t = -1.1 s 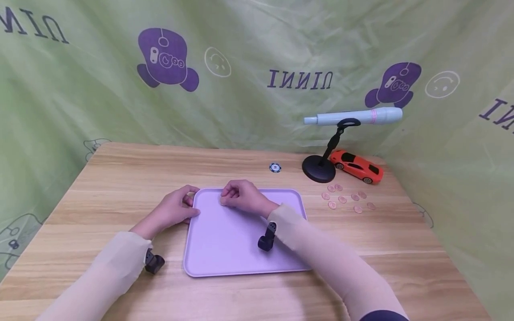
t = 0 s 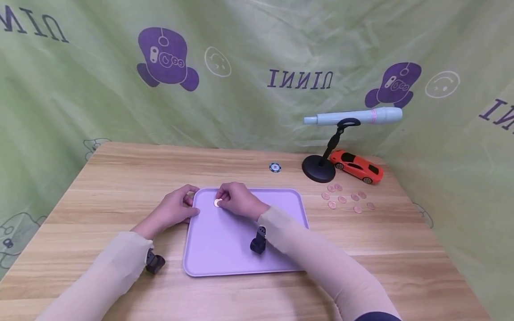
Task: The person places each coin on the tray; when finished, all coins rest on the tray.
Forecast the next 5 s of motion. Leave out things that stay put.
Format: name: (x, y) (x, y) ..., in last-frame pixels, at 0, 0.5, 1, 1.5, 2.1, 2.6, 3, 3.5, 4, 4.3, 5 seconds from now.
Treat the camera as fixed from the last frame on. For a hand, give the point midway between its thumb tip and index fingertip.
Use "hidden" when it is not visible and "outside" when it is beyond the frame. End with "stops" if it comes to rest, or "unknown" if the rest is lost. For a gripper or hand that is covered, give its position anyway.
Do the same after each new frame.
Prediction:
copper coin: (325, 195) (325, 195) (325, 195) (325, 195) (325, 195) (325, 195) (326, 193) (320, 191) (281, 187) (255, 194) (235, 199)
right hand: (216, 203) (220, 201) (253, 194) (307, 192) (325, 198) (324, 195) (324, 195) (319, 192) (281, 187) (254, 194) (233, 200)

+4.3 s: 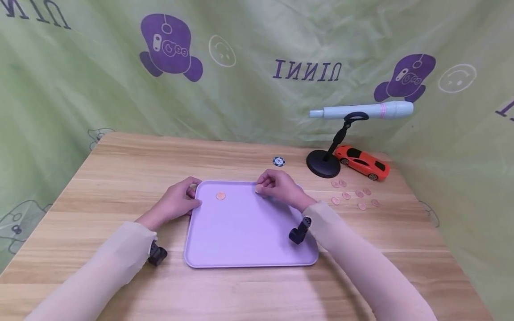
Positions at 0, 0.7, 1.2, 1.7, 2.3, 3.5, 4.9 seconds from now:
copper coin: (258, 188) (238, 193) stops
copper coin: (336, 201) (336, 201) (336, 201) (336, 201) hidden (336, 200) (305, 192)
right hand: (257, 188) (235, 194) (235, 196) (248, 192) (305, 188) (335, 199) (306, 190)

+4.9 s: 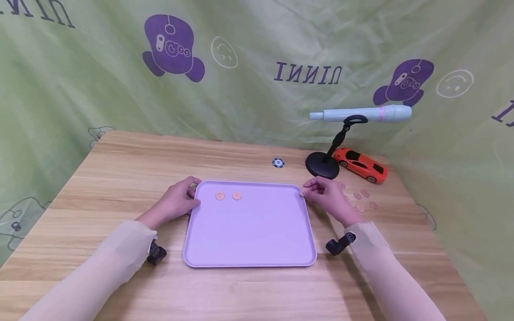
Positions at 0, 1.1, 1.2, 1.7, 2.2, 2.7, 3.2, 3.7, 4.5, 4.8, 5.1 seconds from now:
copper coin: (304, 193) (254, 196) stops
copper coin: (344, 197) (344, 197) (344, 197) (344, 197) (344, 197) hidden hidden hidden (341, 198) (327, 195) (302, 196)
right hand: (305, 191) (253, 195) (253, 196) (253, 196) (265, 193) (321, 188) (341, 197) (342, 197) (339, 200) (326, 195) (303, 193)

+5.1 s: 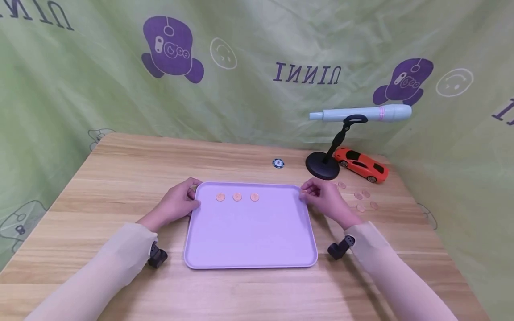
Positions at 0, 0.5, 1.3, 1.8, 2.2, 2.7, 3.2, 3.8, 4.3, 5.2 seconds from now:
copper coin: (303, 196) (275, 198) (268, 197) stops
right hand: (303, 194) (274, 198) (267, 197) (267, 196) (293, 186) (327, 184) (332, 185) (332, 187) (332, 188) (328, 192)

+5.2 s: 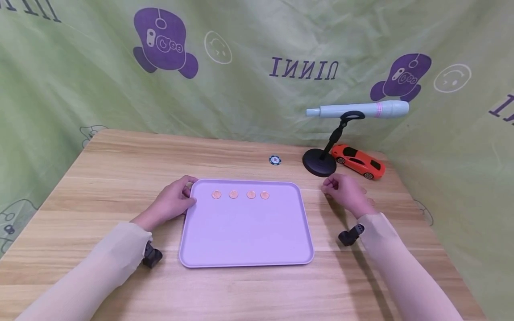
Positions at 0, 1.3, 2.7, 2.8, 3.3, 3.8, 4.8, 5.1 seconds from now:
copper coin: (324, 188) (281, 195) stops
copper coin: (339, 183) (339, 183) hidden hidden hidden (338, 183) (277, 189) (251, 196)
right hand: (324, 189) (280, 195) (334, 178) (338, 180) (337, 180) (339, 184) (277, 188) (249, 198)

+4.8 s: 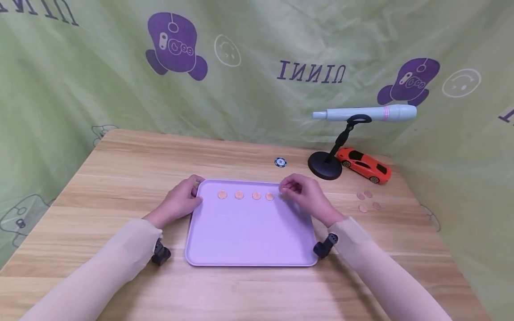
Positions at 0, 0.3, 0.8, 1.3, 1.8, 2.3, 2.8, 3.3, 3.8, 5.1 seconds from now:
copper coin: (283, 190) (256, 197) (223, 211) stops
right hand: (283, 189) (255, 199) (221, 213) (218, 213) (218, 214) (218, 213) (233, 208) (308, 198) (355, 204) (363, 212)

